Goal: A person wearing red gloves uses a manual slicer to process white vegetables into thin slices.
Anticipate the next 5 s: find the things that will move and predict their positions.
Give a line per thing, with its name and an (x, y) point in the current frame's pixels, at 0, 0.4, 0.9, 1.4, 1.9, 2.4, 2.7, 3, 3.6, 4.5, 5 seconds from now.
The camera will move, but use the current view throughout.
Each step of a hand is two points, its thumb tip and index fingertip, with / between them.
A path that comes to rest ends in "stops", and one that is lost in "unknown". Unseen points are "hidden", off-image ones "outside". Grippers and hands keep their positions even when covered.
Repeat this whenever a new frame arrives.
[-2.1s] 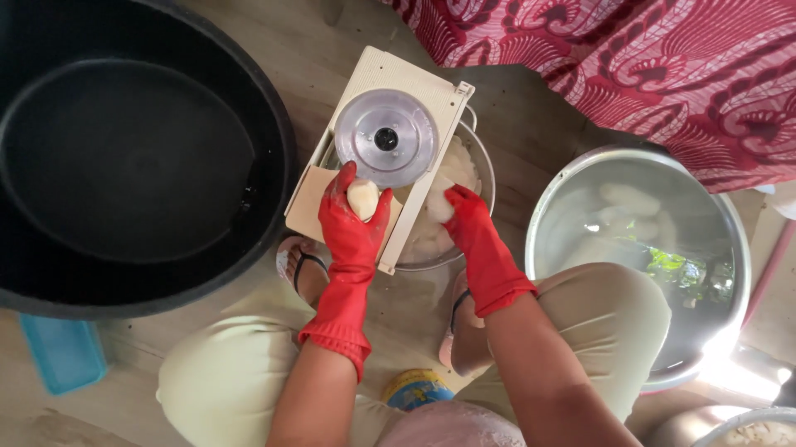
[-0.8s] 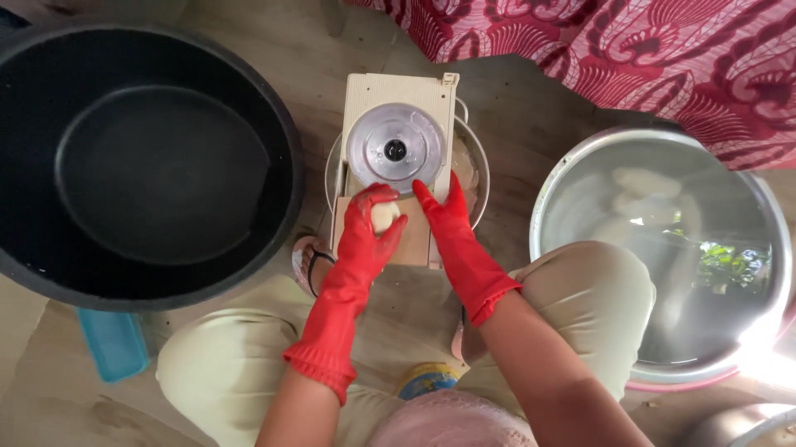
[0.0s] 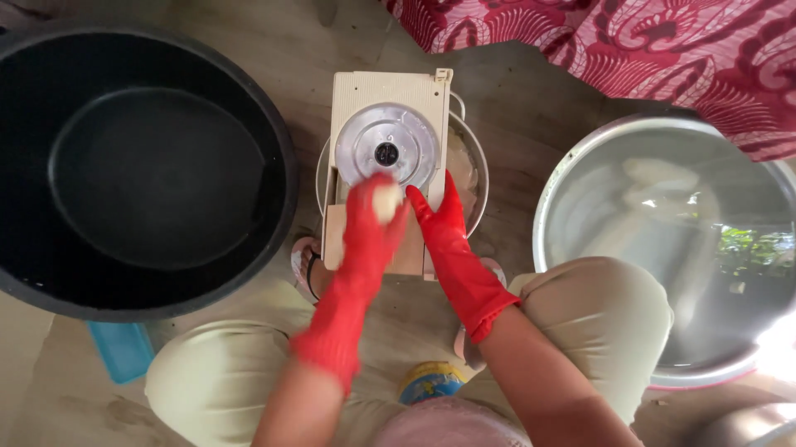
peeled white vegetable piece: (386, 201) (385, 154) (382, 161) (384, 170) (385, 177) (382, 183) (380, 200) (379, 227) (380, 216) (381, 155) (365, 183)
left hand: (411, 201)/(391, 180) (412, 154)/(393, 136) (409, 154)/(388, 138) (413, 166)/(389, 149) (413, 175)/(388, 159) (409, 179)/(386, 164) (407, 193)/(383, 180) (404, 221)/(382, 207) (405, 211)/(382, 199) (408, 168)/(391, 134) (384, 173)/(350, 143)

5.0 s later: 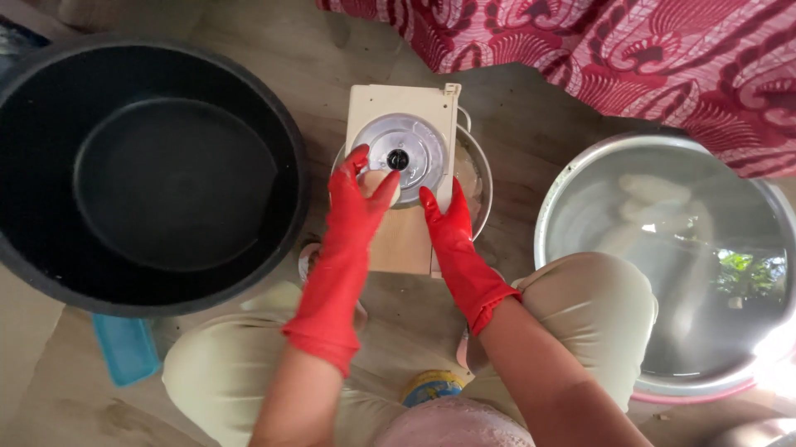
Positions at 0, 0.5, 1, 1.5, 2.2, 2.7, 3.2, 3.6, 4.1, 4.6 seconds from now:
peeled white vegetable piece: (379, 186) (382, 212) (389, 214) (394, 218) (395, 151) (385, 207) (386, 219) (402, 182) (400, 180) (402, 170)
left hand: (397, 177)/(366, 149) (401, 194)/(383, 173) (401, 197)/(403, 191) (406, 201)/(409, 196) (396, 131)/(401, 124) (388, 186)/(390, 175) (393, 195)/(396, 201) (402, 159)/(409, 170) (405, 156)/(408, 167) (401, 147)/(407, 159)
right hand: (419, 189)/(454, 182) (420, 189)/(454, 183) (423, 179)/(455, 179) (424, 179)/(453, 178) (422, 188)/(447, 182) (430, 185)/(456, 166) (415, 214)/(414, 209) (412, 212)/(439, 178) (413, 208)/(408, 202) (410, 208)/(417, 190)

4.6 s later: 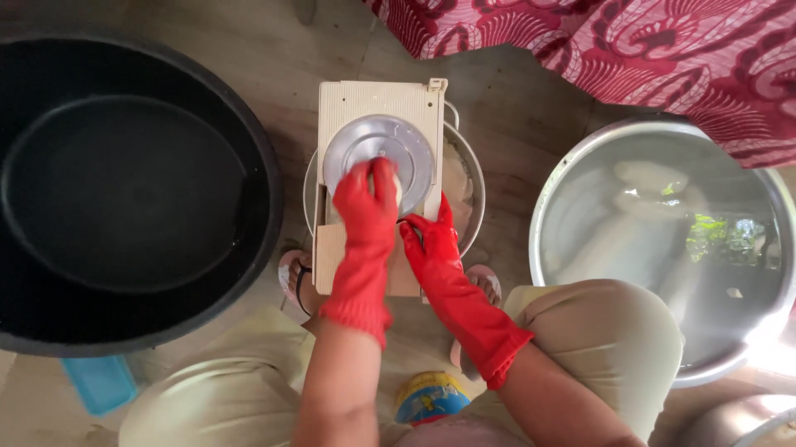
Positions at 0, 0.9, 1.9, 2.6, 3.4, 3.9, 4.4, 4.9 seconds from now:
peeled white vegetable piece: (388, 187) (384, 228) (382, 235) (387, 199) (382, 231) (380, 232) stops
left hand: (386, 162)/(394, 175) (386, 204)/(388, 211) (387, 210)/(387, 222) (379, 161)/(389, 147) (374, 209)/(381, 191) (373, 210)/(379, 195) (376, 213)/(381, 198) (375, 218)/(380, 199)
right hand: (398, 223)/(405, 201) (405, 226)/(399, 213) (398, 220)/(410, 192) (401, 223)/(397, 213) (400, 223)/(420, 188) (403, 225)/(398, 213) stops

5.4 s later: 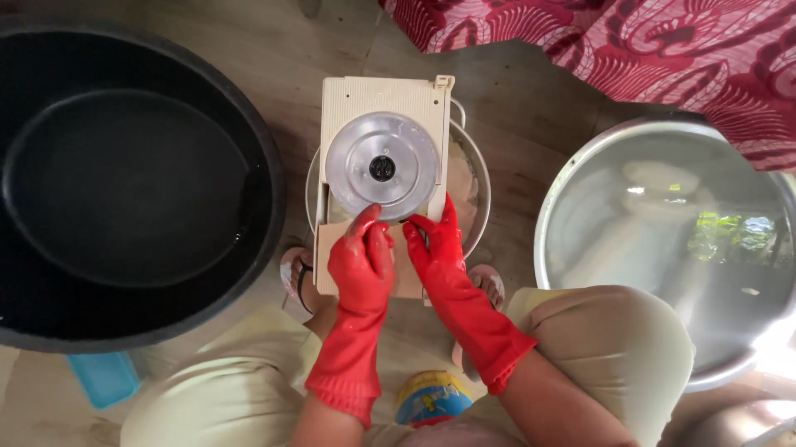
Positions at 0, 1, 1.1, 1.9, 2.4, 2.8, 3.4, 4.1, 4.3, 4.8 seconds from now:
peeled white vegetable piece: (383, 247) (389, 188) (382, 205) (384, 260) (384, 255) (383, 245) (383, 252) (386, 189) (385, 242) (386, 238)
left hand: (377, 229)/(381, 208) (400, 179)/(401, 151) (386, 214)/(393, 183) (390, 280)/(376, 246) (389, 274)/(375, 242) (386, 268)/(374, 232) (385, 275)/(374, 237) (388, 204)/(373, 168) (384, 262)/(374, 225) (384, 253)/(375, 220)
right hand: (409, 233)/(403, 221) (405, 225)/(445, 186) (402, 229)/(443, 188) (409, 226)/(442, 190) (408, 236)/(404, 222) (407, 236)/(402, 223) (405, 238)/(400, 225) (399, 230)/(431, 196) (404, 237)/(400, 225) (407, 230)/(438, 193)

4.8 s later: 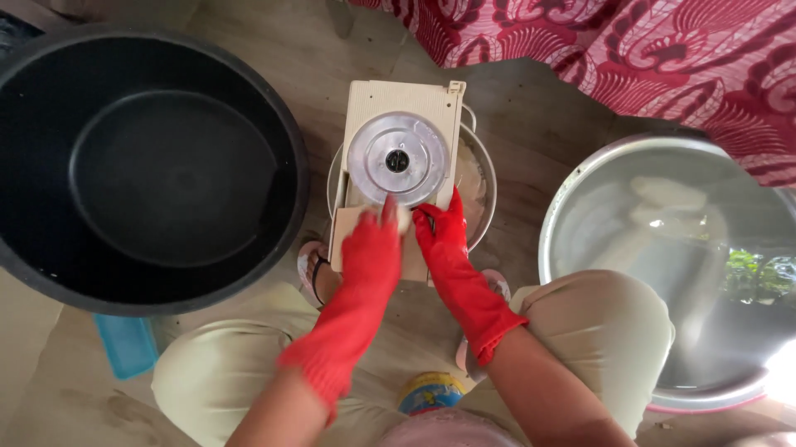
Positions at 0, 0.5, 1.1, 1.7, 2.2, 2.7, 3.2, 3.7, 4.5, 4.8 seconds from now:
peeled white vegetable piece: (399, 217) (400, 217) (400, 228) (410, 185) (412, 175) (415, 174) (414, 174) (414, 175) (396, 230) (410, 182)
left hand: (397, 232)/(391, 200) (399, 228)/(392, 200) (392, 246)/(389, 210) (410, 198)/(399, 165) (409, 186)/(400, 151) (414, 186)/(405, 150) (414, 186)/(405, 151) (412, 187)/(404, 152) (395, 250)/(390, 213) (408, 196)/(401, 158)
right hand: (419, 211)/(450, 180) (416, 212)/(443, 180) (419, 213)/(417, 201) (422, 207)/(446, 178) (416, 211)/(446, 182) (416, 208)/(427, 191) (418, 207)/(445, 181) (420, 218)/(414, 208) stops

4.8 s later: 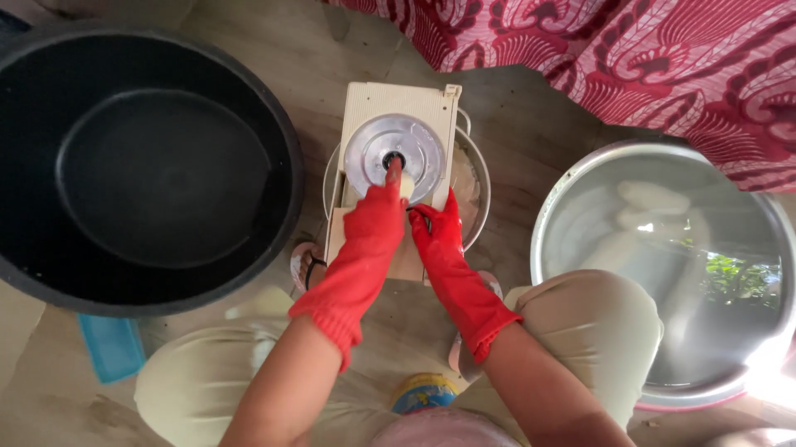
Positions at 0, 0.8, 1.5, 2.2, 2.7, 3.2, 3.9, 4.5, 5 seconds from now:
peeled white vegetable piece: (404, 185) (392, 216) (404, 178) (388, 233) (389, 231) (390, 227) (400, 203) (408, 184) (408, 182)
left hand: (402, 199)/(396, 162) (389, 231)/(384, 195) (407, 161)/(392, 163) (385, 248)/(382, 214) (388, 245)/(383, 210) (388, 243)/(383, 207) (397, 215)/(392, 183) (405, 195)/(401, 162) (403, 193)/(400, 161)
right hand: (413, 220)/(408, 210) (411, 206)/(439, 185) (404, 209)/(435, 191) (413, 207)/(437, 184) (414, 211)/(415, 206) (413, 209)/(437, 186) stops

